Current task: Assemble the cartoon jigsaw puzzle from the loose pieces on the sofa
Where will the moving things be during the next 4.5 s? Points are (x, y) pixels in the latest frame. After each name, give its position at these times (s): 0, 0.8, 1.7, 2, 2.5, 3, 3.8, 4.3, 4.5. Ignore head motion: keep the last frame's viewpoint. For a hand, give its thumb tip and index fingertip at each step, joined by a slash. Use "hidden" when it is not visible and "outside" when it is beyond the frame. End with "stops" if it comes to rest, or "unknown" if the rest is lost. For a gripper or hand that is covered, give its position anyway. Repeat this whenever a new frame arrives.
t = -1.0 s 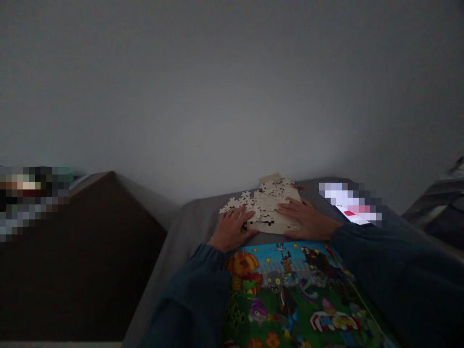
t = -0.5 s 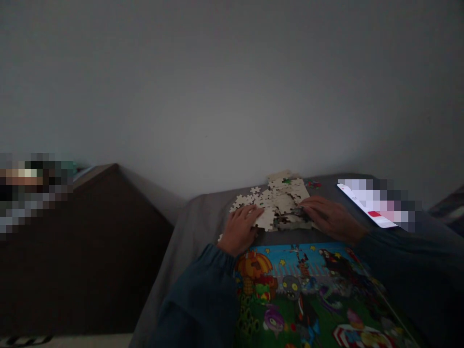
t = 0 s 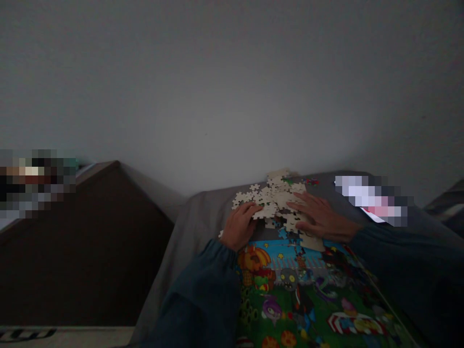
left hand: (252, 219)/(262, 208) (260, 202)/(265, 195) (271, 195)/(272, 185) (264, 188)/(263, 183) (263, 190)/(263, 185) (264, 189)/(264, 183) (270, 191)/(270, 183) (263, 187)/(265, 184) (267, 187)/(264, 182)
right hand: (294, 225)/(287, 205) (300, 203)/(289, 194) (307, 194)/(301, 183) (307, 179)/(310, 171) (301, 175)/(298, 169) (290, 178)/(287, 178) (283, 183)/(279, 179) (285, 183)/(279, 178) (283, 187)/(277, 180)

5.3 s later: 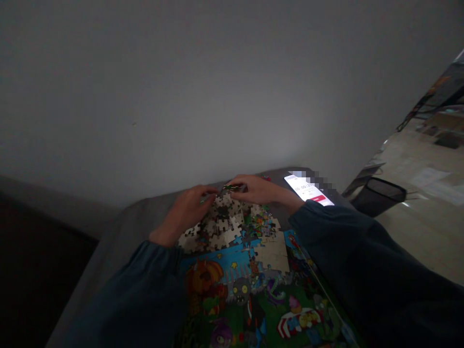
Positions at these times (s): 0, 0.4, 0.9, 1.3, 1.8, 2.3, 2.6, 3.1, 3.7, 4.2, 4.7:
pile of loose jigsaw pieces: (229, 221) (219, 225) (213, 223) (228, 219) (230, 219) (229, 219) (225, 219) (223, 218) (225, 219) stops
left hand: (214, 196)/(218, 194) (288, 289)/(294, 240) (263, 237)/(267, 235) (239, 228)/(237, 205) (226, 212)/(232, 206) (220, 238)/(216, 195) (216, 212)/(218, 202) (208, 246)/(212, 202) (216, 209)/(220, 200) (225, 229)/(222, 201) (218, 209)/(225, 197)
right hand: (230, 197)/(223, 192) (235, 205)/(233, 205) (237, 205)/(232, 204) (236, 201)/(233, 202) (241, 214)/(231, 199) (234, 196)/(225, 198) (234, 201)/(226, 203) (240, 227)/(228, 193) (233, 200)/(225, 199) (244, 226)/(229, 200) (238, 208)/(223, 199)

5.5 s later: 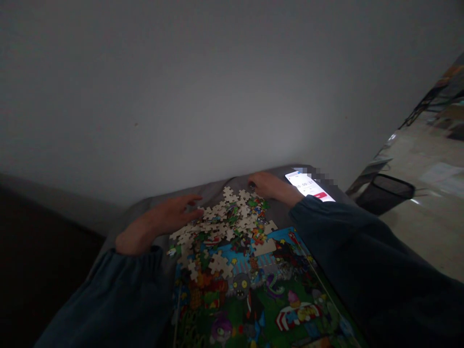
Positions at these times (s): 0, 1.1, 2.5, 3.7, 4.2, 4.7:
left hand: (203, 211)/(201, 200) (193, 254)/(197, 209) (210, 281)/(225, 217) (226, 237)/(227, 212) (196, 245)/(206, 209) (193, 279)/(214, 218)

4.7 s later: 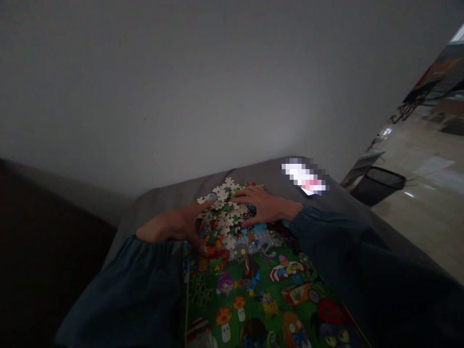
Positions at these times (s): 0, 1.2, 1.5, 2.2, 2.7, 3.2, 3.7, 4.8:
left hand: (203, 248)/(219, 202) (211, 199)/(212, 198) (230, 199)/(232, 196) (221, 203)/(221, 202) (224, 235)/(226, 196) (213, 204)/(220, 191) (207, 198)/(207, 195) (220, 193)/(220, 188)
right hand: (243, 229)/(230, 202) (233, 224)/(224, 202) (232, 206)/(231, 198) (237, 198)/(233, 192) (238, 218)/(238, 186) (247, 193)/(241, 186) (250, 187)/(247, 185) (245, 186)/(242, 181)

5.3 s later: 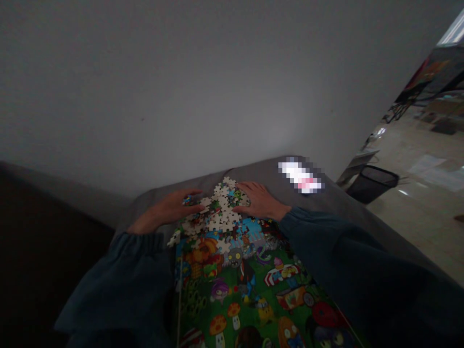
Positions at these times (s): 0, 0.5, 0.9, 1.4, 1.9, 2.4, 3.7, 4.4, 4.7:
left hand: (205, 206)/(203, 194) (210, 229)/(209, 201) (208, 213)/(208, 203) (215, 204)/(216, 195) (202, 219)/(202, 195) (205, 223)/(214, 199) (193, 194)/(208, 183) (207, 249)/(205, 244) (222, 260)/(223, 235)
right hand: (232, 209)/(234, 186) (231, 223)/(228, 180) (225, 201)/(220, 180) (227, 192)/(215, 183) (247, 200)/(246, 175) (240, 214)/(231, 194) (272, 220)/(265, 214) (279, 231)/(265, 229) (262, 258)/(248, 228)

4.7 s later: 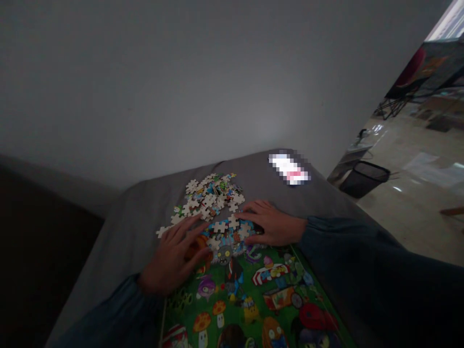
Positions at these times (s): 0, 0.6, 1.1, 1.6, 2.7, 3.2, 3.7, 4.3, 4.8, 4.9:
purple jigsaw piece: hidden (240, 223) (254, 195) (251, 195) stops
blue jigsaw piece: hidden hidden hidden (170, 226) (167, 233) (147, 242) hidden hidden hidden hidden
left hand: (206, 248)/(209, 225) (205, 249)/(214, 237) (197, 230)/(200, 227) (168, 220)/(166, 218) (165, 235)/(166, 234) (146, 229)/(148, 227) (167, 231)/(167, 230) (168, 232)/(164, 229) (182, 244)/(181, 233) (178, 243)/(177, 232)
right hand: (245, 246)/(233, 218) (244, 230)/(238, 229) (256, 194)/(255, 197) (260, 196)/(254, 189) (258, 200)/(252, 201) stops

